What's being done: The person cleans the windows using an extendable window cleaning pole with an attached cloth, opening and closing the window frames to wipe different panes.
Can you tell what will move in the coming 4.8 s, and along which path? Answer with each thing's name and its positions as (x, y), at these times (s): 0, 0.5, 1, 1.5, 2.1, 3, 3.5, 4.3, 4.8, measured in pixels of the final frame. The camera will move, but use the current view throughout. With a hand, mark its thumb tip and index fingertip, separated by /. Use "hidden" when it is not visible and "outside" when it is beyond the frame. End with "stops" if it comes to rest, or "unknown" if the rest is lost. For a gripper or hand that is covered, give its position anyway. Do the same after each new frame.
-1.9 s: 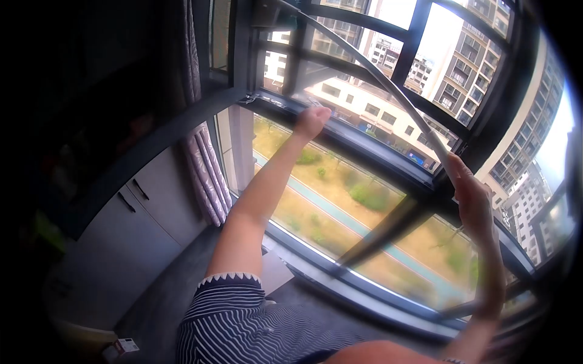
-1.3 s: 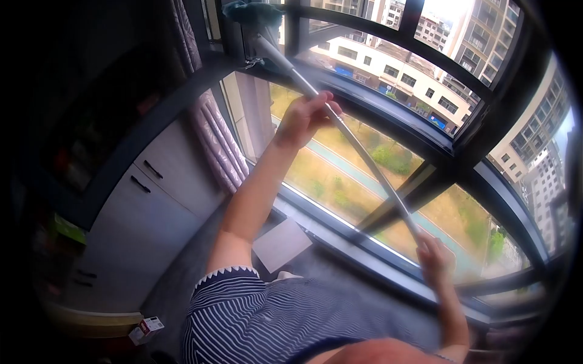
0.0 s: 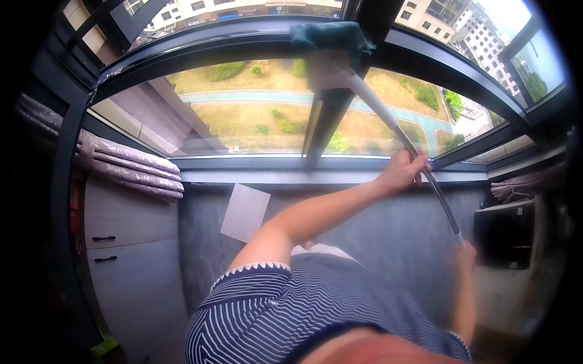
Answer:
window cleaning pole with teal cloth: (401, 135) (318, 115) (181, 127) (209, 124) (187, 105) hidden (91, 102) (78, 203) (41, 198)
left hand: (424, 156)/(422, 159) (336, 122)/(340, 127) (175, 121)/(184, 122) (102, 246)/(107, 238) (111, 357)/(109, 344) (131, 324)/(131, 320) unknown
right hand: (457, 244)/(460, 248) (429, 208)/(434, 208) (315, 201)/(321, 195) (332, 207)/(336, 202) (333, 217)/(334, 216) (97, 157)/(95, 187) (260, 189)/(261, 186) (270, 185)/(269, 180) (253, 192)/(257, 190)

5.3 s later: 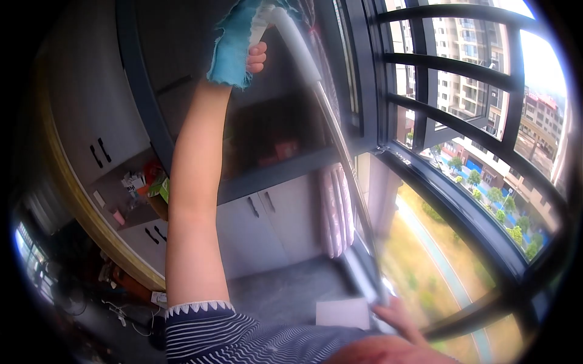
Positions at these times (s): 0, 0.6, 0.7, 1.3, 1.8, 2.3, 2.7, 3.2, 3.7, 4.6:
window cleaning pole with teal cloth: (342, 146) (406, 70) (405, 30) outside outside outside hidden hidden hidden hidden
dark-framed hinged window screen: (251, 64) (251, 64) (251, 64) (193, 63) (186, 71) (172, 74) (165, 75) (158, 74) (163, 63) (153, 58)
left hand: (245, 25)/(270, 28) (211, 53)/(204, 41) (170, 76)/(160, 63) (151, 121)/(153, 123) (148, 123)/(149, 124) (148, 126)/(147, 125) (147, 129)/(146, 126) (145, 131)/(145, 128) stops
right hand: (370, 307)/(373, 308) (417, 193)/(411, 176) (419, 147)/(425, 124) (363, 21)/(369, 1) outside outside unknown

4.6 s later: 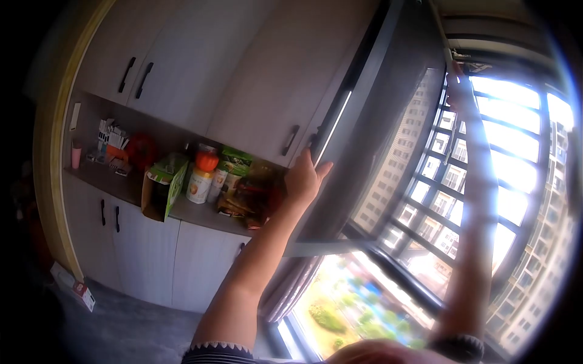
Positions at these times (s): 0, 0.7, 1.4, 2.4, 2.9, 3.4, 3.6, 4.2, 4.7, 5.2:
window cleaning pole with teal cloth: (446, 41) (410, 96) (387, 121) (335, 188) (361, 153) (345, 192) (360, 186) (339, 191) (356, 152) (379, 184)
dark-framed hinged window screen: (383, 132) (373, 133) (360, 141) (369, 146) (365, 147) (369, 151) (369, 151) (369, 151) (359, 150) (354, 150)
left hand: (328, 163)/(310, 156) (329, 163)/(309, 155) (326, 164)/(309, 154) (303, 154)/(305, 155) (305, 153)/(308, 156) (342, 111)/(319, 107) (360, 86)/(336, 81) (359, 79)/(348, 78) (375, 39)/(374, 43) (344, 82)/(341, 87)
right hand: (449, 71)/(450, 59) (396, 176)/(410, 154) (354, 212)/(374, 190) (295, 303)/(313, 285) (321, 254)/(343, 235) (313, 318)/(328, 294) (320, 306)/(334, 281) (314, 292)/(316, 275) (340, 226)/(353, 207) (385, 121)/(395, 109)

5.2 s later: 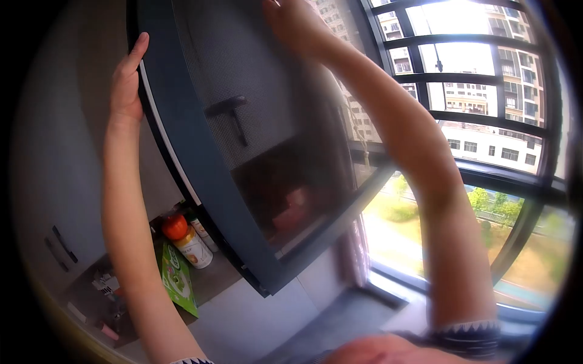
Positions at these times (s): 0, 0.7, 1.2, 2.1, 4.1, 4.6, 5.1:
window cleaning pole with teal cloth: (351, 105) (402, 7) (410, 68) (429, 212) hidden hidden (510, 323)
dark-framed hinged window screen: (264, 91) (282, 83) (292, 111) (271, 162) hidden hidden (521, 103)
left hand: (143, 32)/(157, 39) (130, 45)/(136, 50) (141, 37)/(131, 44) (154, 45)/(147, 46) unknown
right hand: (266, 5)/outside (404, 25)/(401, 10) (410, 87)/(413, 70) (431, 262)/(439, 243) unknown

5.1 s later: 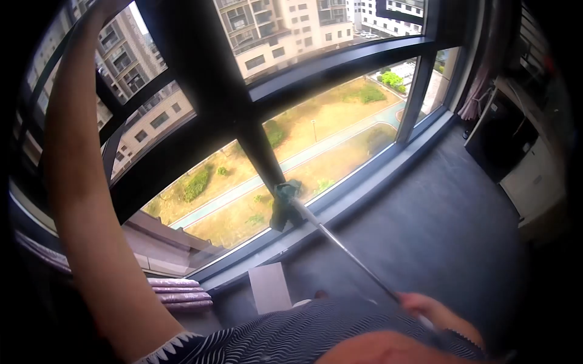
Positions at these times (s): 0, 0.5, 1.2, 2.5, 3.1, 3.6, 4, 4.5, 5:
window cleaning pole with teal cloth: (342, 248) (358, 259) (388, 238) outside outside outside outside hidden hidden
dark-framed hinged window screen: (114, 73) (111, 73) (59, 68) stops
left hand: outside outside/(127, 6) outside unknown
right hand: (400, 310)/(390, 293) (415, 313)/(403, 298) (440, 309)/(428, 290) (365, 94)/(361, 50) (295, 158)/(303, 95) (322, 196)/(324, 173) (311, 113)/(308, 74) unknown

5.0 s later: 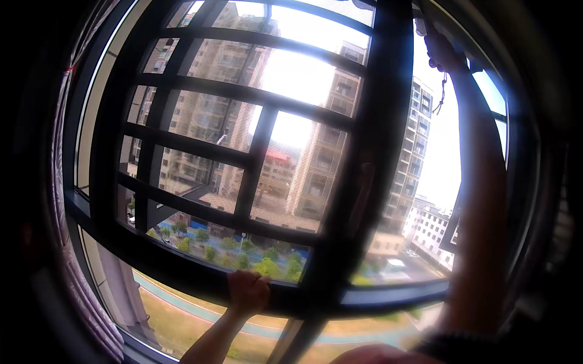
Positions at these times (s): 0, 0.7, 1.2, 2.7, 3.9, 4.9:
window cleaning pole with teal cloth: (424, 16) (451, 119) (425, 15) (406, 244) (341, 353) outside
left hand: (264, 283)/(267, 281) (261, 288)/(263, 289) (259, 286)/(260, 286) (419, 249)/(410, 240) outside outside
right hand: (428, 38)/(427, 17) (445, 247)/(458, 224) (427, 34)/(429, 22) outside/(383, 356) outside unknown

